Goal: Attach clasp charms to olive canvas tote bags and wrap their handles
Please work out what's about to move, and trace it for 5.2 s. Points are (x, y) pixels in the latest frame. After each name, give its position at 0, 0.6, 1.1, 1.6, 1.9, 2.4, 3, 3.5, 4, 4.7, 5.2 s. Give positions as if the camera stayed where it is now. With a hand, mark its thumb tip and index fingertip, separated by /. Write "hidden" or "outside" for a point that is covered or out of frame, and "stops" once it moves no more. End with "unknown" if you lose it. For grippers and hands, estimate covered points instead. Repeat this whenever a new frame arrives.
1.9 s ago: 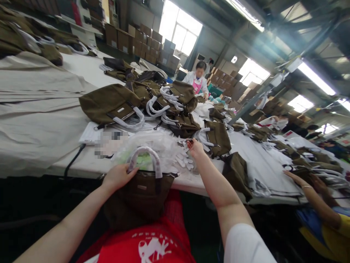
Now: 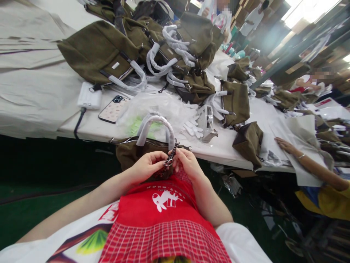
olive canvas tote bag: (143, 157) (146, 155) (143, 156) (143, 156) (145, 159) (151, 162) (147, 159) (147, 163) (141, 161) (139, 160) (137, 160)
leopard-print clasp charm with cord: (171, 159) (173, 161) (172, 159) (176, 172) (179, 172) (175, 168) (173, 161) (169, 160) (164, 161) stops
thin plastic tag loop: hidden hidden hidden hidden hidden hidden hidden hidden hidden (208, 145) (220, 158)
left hand: (171, 163)/(169, 164) (159, 151)/(164, 143) (174, 159)/(168, 164) (174, 160)/(167, 164) (173, 152)/(169, 153) (176, 142)/(171, 143) (171, 148)/(168, 154) (166, 141)/(161, 147) (151, 133)/(146, 138) (159, 141)/(156, 136) (175, 158)/(177, 151)
right hand: (176, 149)/(169, 154) (175, 165)/(175, 166) (178, 160)/(175, 166) (175, 159)/(174, 163) (178, 160)/(179, 164) (172, 157)/(172, 160) (173, 151)/(171, 153) (170, 150)/(169, 152) (173, 154)/(172, 154) (209, 146)/(208, 146) (220, 160)/(217, 161)

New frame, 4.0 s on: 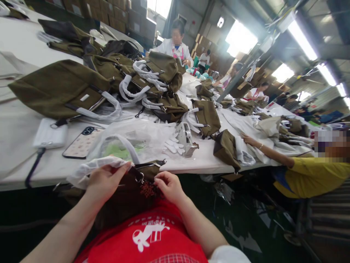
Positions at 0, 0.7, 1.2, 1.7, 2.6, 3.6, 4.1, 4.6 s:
leopard-print clasp charm with cord: (146, 187) (146, 187) (146, 187) (149, 191) (148, 191) (146, 200) stops
thin plastic tag loop: hidden (192, 159) (203, 171) (166, 184) (149, 193) hidden hidden hidden
left hand: (130, 162)/(125, 168) (140, 169)/(137, 164) (158, 184)/(159, 175) (152, 204)/(148, 215) (147, 190)/(147, 188) (146, 198)/(150, 194) stops
right hand: (157, 179)/(156, 179) (193, 160)/(192, 161) (203, 173)/(201, 174) (180, 187)/(174, 181) (148, 194)/(147, 198) (159, 194)/(154, 196) (158, 196)/(153, 199) (157, 195)/(152, 198)

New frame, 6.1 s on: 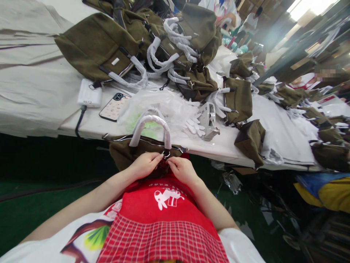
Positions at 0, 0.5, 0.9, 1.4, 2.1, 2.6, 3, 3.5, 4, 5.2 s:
left hand: (164, 157)/(164, 163) (163, 151)/(165, 153) (162, 148)/(163, 150) (160, 152)/(162, 153) (165, 150)/(165, 147) (165, 152)/(166, 150) (166, 152)/(166, 149) (167, 152)/(168, 152) (168, 147)/(166, 147) (171, 158)/(170, 162)
right hand: (170, 163)/(166, 165) (169, 159)/(165, 163) (170, 154)/(171, 158) (169, 153)/(169, 156) (169, 147)/(169, 151) (168, 150)/(168, 153) (168, 147)/(167, 151) (166, 149)/(167, 152) (174, 148)/(172, 152) (171, 162)/(167, 161)

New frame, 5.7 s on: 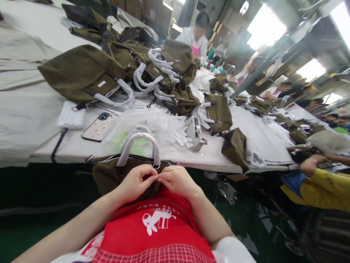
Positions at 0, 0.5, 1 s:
left hand: (159, 175)/(158, 180) (148, 166)/(149, 165) (156, 173)/(153, 175)
right hand: (159, 179)/(159, 183) (167, 171)/(167, 172) (159, 174)/(158, 175)

